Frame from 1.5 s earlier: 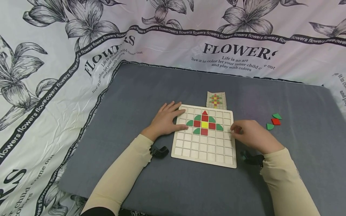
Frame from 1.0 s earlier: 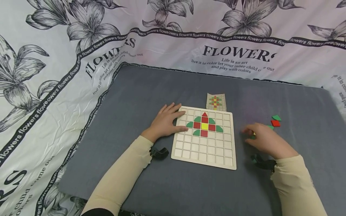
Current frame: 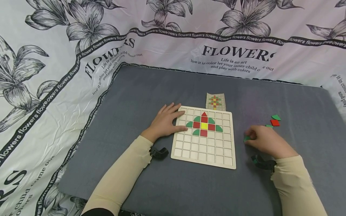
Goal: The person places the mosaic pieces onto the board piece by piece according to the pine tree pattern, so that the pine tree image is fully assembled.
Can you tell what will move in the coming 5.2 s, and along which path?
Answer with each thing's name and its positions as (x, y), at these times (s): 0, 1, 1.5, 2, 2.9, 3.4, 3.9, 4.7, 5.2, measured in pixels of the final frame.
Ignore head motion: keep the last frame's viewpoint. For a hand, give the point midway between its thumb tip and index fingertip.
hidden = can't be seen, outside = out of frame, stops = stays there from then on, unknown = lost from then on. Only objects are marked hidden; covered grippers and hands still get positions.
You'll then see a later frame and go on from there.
green quarter-circle mosaic piece: (247, 139) (219, 134) (213, 136) stops
right hand: (247, 139) (221, 132) (213, 133) (211, 133) (214, 137) (219, 138) (238, 135) (256, 132) (254, 134)

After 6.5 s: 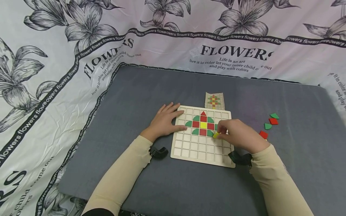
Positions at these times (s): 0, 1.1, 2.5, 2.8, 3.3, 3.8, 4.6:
yellow square mosaic piece: (216, 136) (202, 139) stops
red square mosaic piece: (264, 135) (264, 135) hidden hidden (263, 134) (259, 134) (234, 132)
right hand: (220, 137) (205, 138) (238, 135) (249, 133) (260, 134) (258, 134) (236, 134)

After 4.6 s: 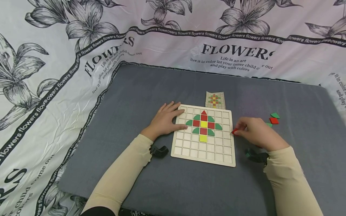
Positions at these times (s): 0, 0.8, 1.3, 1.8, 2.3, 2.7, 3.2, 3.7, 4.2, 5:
red square mosaic piece: (235, 131) (212, 138) stops
red square mosaic piece: (260, 143) (260, 143) (260, 143) (260, 143) (260, 143) (260, 143) (260, 142) (258, 142) (250, 140) (221, 134)
right hand: (237, 133) (215, 139) (213, 140) (219, 139) (234, 137) (248, 136) (260, 142) (259, 143) (252, 140) (223, 135)

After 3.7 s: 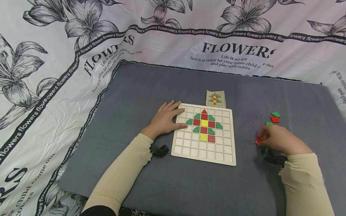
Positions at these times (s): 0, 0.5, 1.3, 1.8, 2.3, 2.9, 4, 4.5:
red square mosaic piece: (259, 141) (250, 139) (221, 133) (204, 135) (196, 135) stops
right hand: (260, 142) (252, 139) (224, 134) (204, 135) (197, 134) (199, 134) (240, 116) (270, 108)

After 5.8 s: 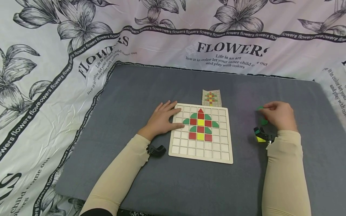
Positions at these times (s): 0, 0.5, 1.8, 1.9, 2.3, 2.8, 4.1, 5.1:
green quarter-circle mosaic piece: (261, 109) (238, 110) (217, 140) stops
right hand: (263, 109) (241, 109) (215, 137) (215, 137) (216, 137) (216, 138) (258, 118) (262, 121)

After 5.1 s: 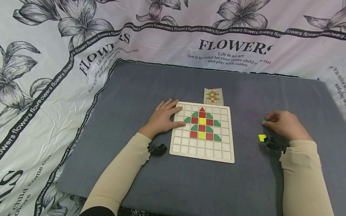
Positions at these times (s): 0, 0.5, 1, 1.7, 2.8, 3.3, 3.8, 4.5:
green quarter-circle mosaic piece: (264, 121) (254, 121) (243, 119) (204, 125) (186, 135) stops
right hand: (265, 121) (253, 122) (247, 120) (209, 128) (191, 137) (189, 135) (191, 137) (211, 132)

